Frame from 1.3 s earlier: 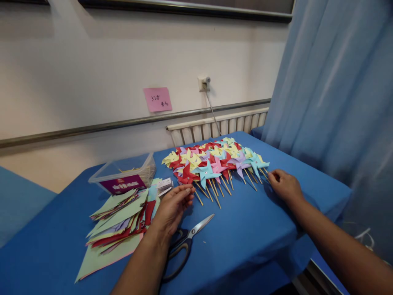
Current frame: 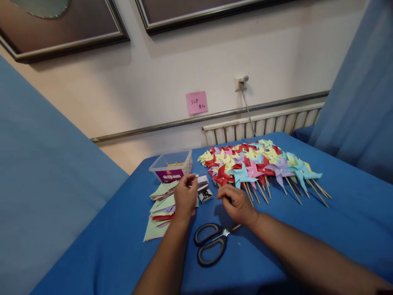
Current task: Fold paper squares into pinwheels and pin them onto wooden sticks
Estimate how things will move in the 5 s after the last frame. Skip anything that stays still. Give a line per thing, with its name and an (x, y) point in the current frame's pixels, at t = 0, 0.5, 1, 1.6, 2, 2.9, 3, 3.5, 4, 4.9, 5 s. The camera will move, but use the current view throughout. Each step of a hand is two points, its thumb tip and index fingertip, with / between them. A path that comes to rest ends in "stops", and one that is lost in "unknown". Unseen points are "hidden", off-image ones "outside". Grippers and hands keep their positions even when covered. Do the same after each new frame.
light green cut paper square: (163, 189) (163, 189) (163, 189) (168, 192) (169, 192) (165, 194) (166, 193) (168, 190) (154, 177) (217, 177) (216, 179)
left hand: (195, 179)/(195, 177) (164, 194)/(166, 198) (161, 191)/(161, 192) (167, 202)/(169, 201) (164, 195)/(163, 198) (165, 198)/(163, 205) (165, 197)/(163, 204) (166, 200)/(165, 199) (155, 184)/(154, 183) (201, 184)/(205, 177) (210, 187)/(211, 180)
right hand: (225, 199)/(218, 202) (222, 204)/(215, 208) (219, 209)/(212, 213) (219, 213)/(211, 217) (220, 214)/(211, 218) (218, 219)/(211, 224) (218, 219)/(210, 224) (218, 220)/(210, 225) (216, 220)/(209, 223) (224, 181)/(224, 178) (222, 183)/(223, 181)

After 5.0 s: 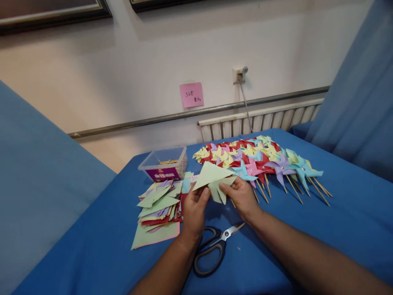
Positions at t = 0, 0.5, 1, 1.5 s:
light green cut paper square: (214, 180) (211, 184) (208, 188) (205, 188)
left hand: (207, 188)/(208, 180) (208, 189)/(207, 190) (205, 187)/(203, 181) (205, 187)/(202, 178)
right hand: (220, 184)/(221, 181) (214, 192)/(214, 203) (216, 194)/(217, 203) (216, 203)/(211, 199)

